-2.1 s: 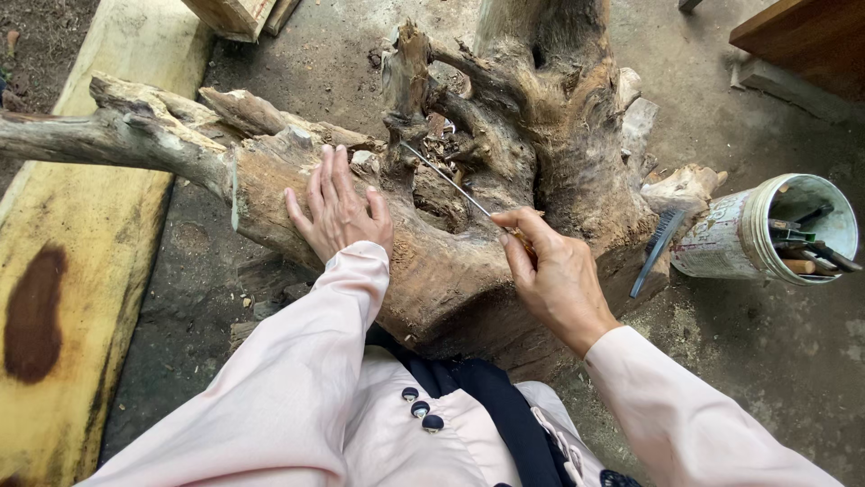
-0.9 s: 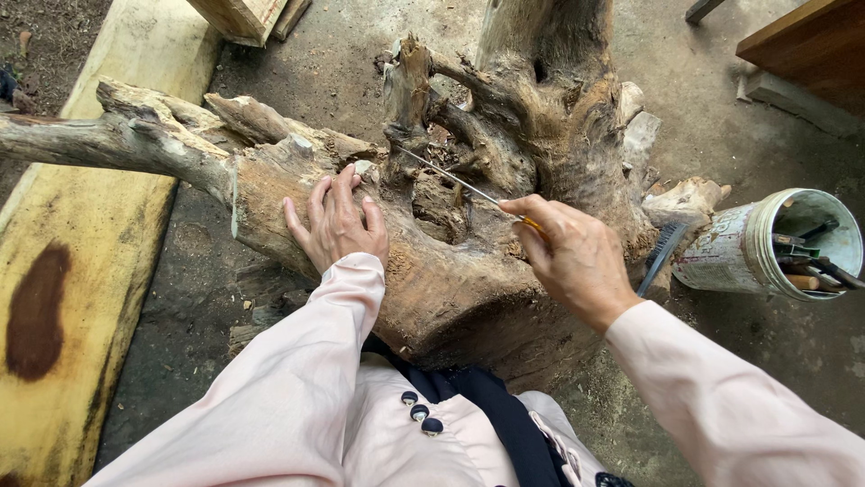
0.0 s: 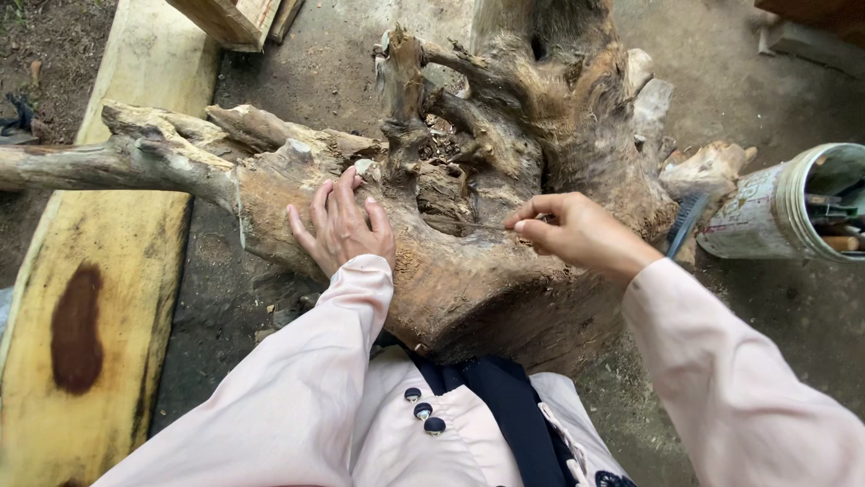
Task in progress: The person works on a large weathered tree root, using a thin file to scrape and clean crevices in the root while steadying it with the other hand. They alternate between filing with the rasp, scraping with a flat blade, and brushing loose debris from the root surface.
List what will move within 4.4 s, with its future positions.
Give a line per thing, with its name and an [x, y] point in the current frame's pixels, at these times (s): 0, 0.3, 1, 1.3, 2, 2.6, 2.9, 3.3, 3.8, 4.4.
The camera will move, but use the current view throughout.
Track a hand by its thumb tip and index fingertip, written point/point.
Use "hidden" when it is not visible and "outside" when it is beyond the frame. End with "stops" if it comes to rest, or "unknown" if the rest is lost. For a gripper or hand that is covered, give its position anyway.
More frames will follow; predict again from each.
thin metal file with orange handle: [492, 227] [504, 209] [448, 167] [484, 200] [529, 223] [575, 146] [561, 223] [619, 198] [624, 237] [669, 314]
right hand: [514, 228]/[506, 230] [515, 203]/[512, 205] [465, 147]/[468, 148] [502, 184]/[504, 186] [570, 220]/[571, 218] [606, 191]/[598, 180] [590, 255]/[578, 248] [660, 246]/[649, 236] [659, 278]/[652, 271] [705, 338]/[694, 329]

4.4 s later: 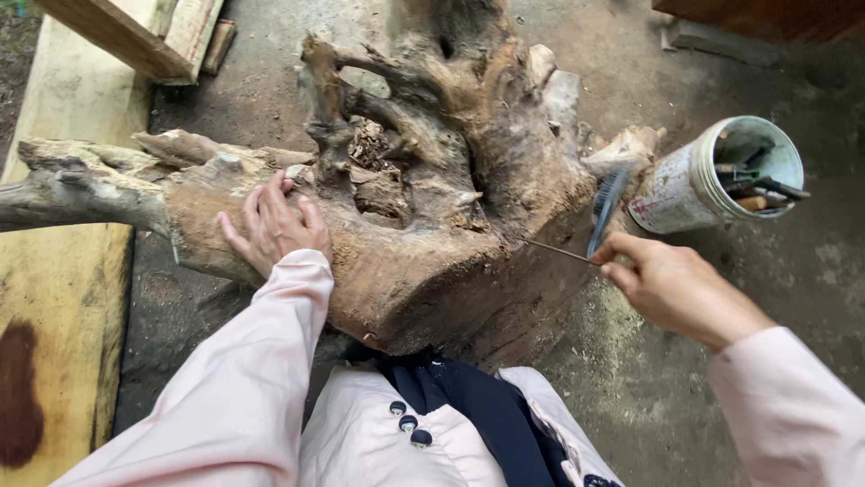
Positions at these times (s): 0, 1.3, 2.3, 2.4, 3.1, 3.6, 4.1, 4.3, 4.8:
thin metal file with orange handle: [574, 256] [569, 235] [530, 204] [521, 196] [493, 199] [509, 188] [459, 173] [429, 163] [447, 177]
left hand: [305, 202]/[284, 172] [462, 240]/[433, 207] [451, 215]/[422, 201] [449, 213]/[420, 199] [434, 213]/[409, 197] [429, 211]/[406, 196] [423, 211]/[400, 196] [422, 211]/[399, 198] [429, 207]/[420, 217]
right hand: [603, 269]/[598, 266] [597, 244]/[586, 244] [549, 206]/[539, 206] [536, 196]/[530, 193] [503, 197]/[503, 200] [526, 186]/[529, 193] [487, 181]/[492, 189] [449, 167]/[456, 172] [503, 203]/[490, 213]

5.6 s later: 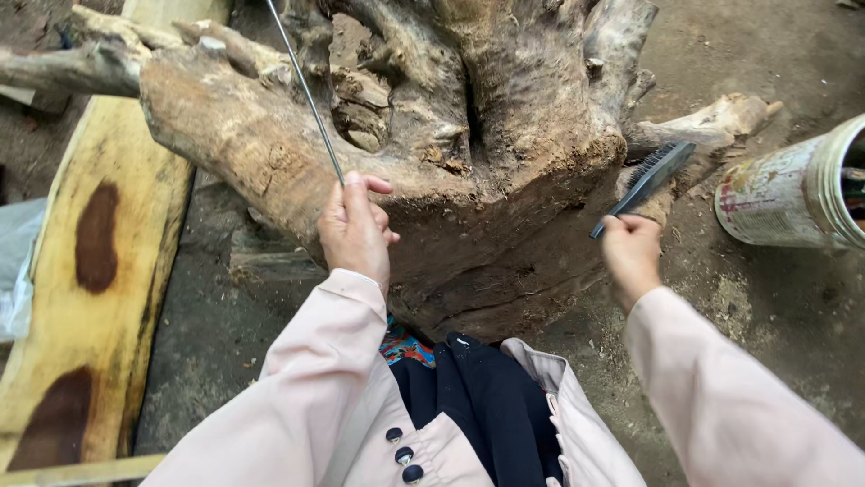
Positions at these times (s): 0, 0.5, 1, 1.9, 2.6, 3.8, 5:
thin metal file with orange handle: [314, 108] [292, 142] [204, 144] [133, 145] [151, 121] [167, 114] [181, 101]
dark blue-gray wire brush: [646, 187] [659, 194] [680, 191] [348, 134] [384, 139] [387, 128] [393, 86]
left hand: [349, 175]/[384, 190] [341, 209]/[355, 203] [265, 190]/[272, 186] [222, 193]/[206, 206] [231, 181]/[213, 195] [234, 185]/[214, 195] [238, 190]/[217, 189]
right hand: [603, 210]/[610, 217] [605, 206]/[598, 211] [647, 202]/[641, 200] [327, 167]/[326, 154] [358, 173]/[362, 168] [351, 156]/[363, 151] [341, 87]/[340, 80]

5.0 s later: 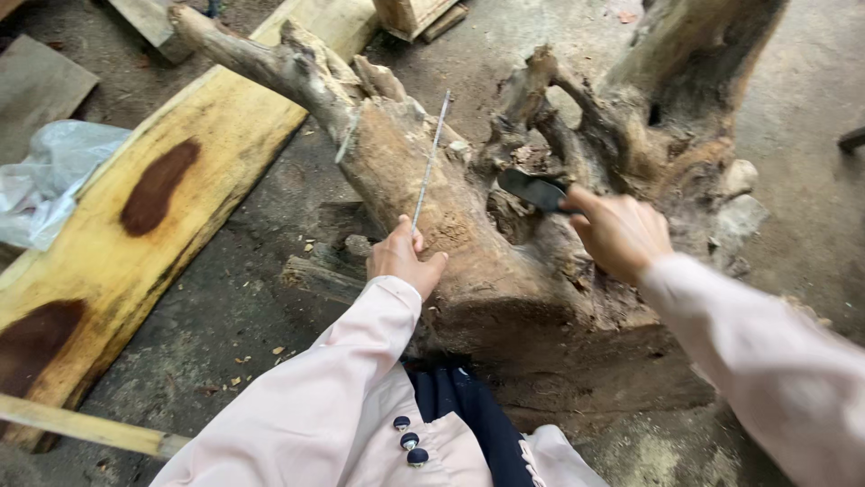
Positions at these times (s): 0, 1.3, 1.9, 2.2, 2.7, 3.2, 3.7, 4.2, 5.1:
dark blue-gray wire brush: [543, 195] [583, 209] [521, 196] [617, 216] [526, 190] [512, 183] [525, 183] [584, 198] [515, 183]
left hand: [441, 256]/[413, 243] [436, 258]/[404, 226] [433, 261]/[396, 220] [437, 257]/[404, 223] [433, 256]/[410, 231] [436, 258]/[412, 248] [438, 255]/[411, 253] [433, 256]/[404, 257] [435, 261]/[408, 259]
right hand: [571, 215]/[564, 206] [624, 230]/[613, 209] [554, 210]/[530, 196] [672, 247]/[655, 231] [555, 198]/[545, 196] [535, 192]/[523, 189] [553, 196]/[538, 188] [629, 221]/[613, 217] [543, 192]/[529, 189]

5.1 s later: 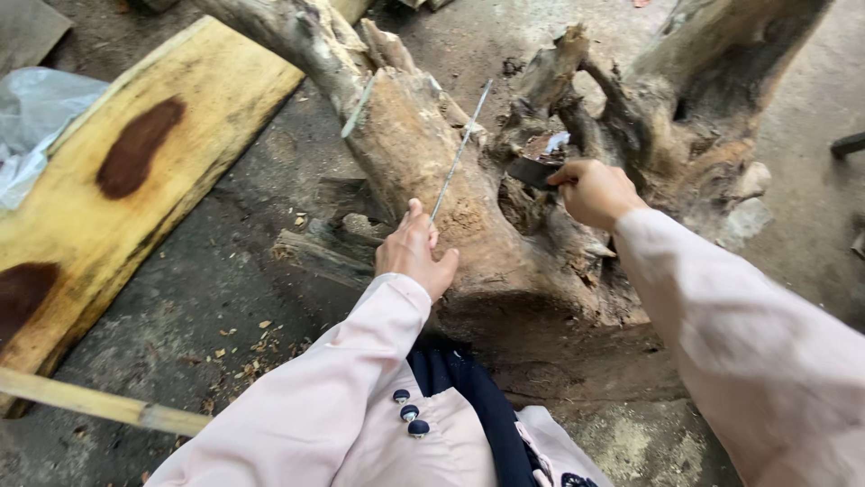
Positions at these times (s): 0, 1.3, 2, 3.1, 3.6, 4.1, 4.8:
dark blue-gray wire brush: [538, 173] [556, 224] [572, 239] [638, 198] [652, 189] [636, 141] [666, 79]
right hand: [568, 186]/[552, 181] [596, 246]/[576, 238] [612, 275]/[589, 262] [659, 279]/[660, 249] [683, 253]/[684, 221] [650, 214]/[655, 190] [689, 98]/[682, 98]

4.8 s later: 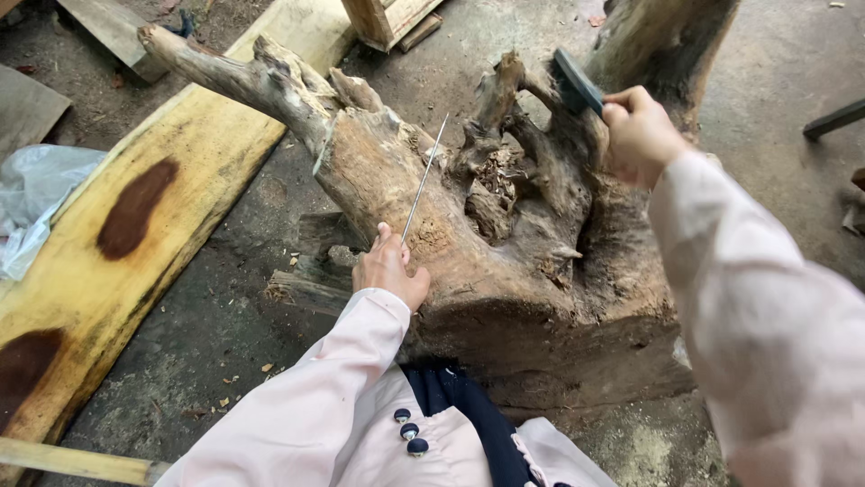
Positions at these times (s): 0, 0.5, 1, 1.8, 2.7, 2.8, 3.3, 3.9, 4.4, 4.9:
thin metal file with orange handle: [420, 189] [424, 188] [423, 189] [424, 188] [403, 171] [400, 175] [392, 173] [397, 174] [400, 183] [399, 183]
dark blue-gray wire brush: [584, 89] [606, 123] [548, 139] [568, 186] [503, 103] [453, 97] [458, 71] [469, 147] [467, 147] [502, 167]
left hand: [420, 270]/[401, 266] [422, 267]/[403, 264] [418, 268]/[401, 264] [419, 268]/[400, 264] [423, 250]/[399, 243] [417, 251]/[392, 246] [397, 252]/[369, 220] [402, 256]/[365, 220] [411, 260]/[379, 228] [403, 268]/[372, 224]
right hand: [605, 103]/[603, 104] [630, 176]/[628, 159] [557, 211]/[559, 193] [587, 262]/[596, 232] [544, 123]/[557, 121] [479, 119]/[503, 121] [501, 108]/[498, 131] [504, 180]/[521, 201] [502, 174]/[511, 203] [548, 219]/[548, 249]

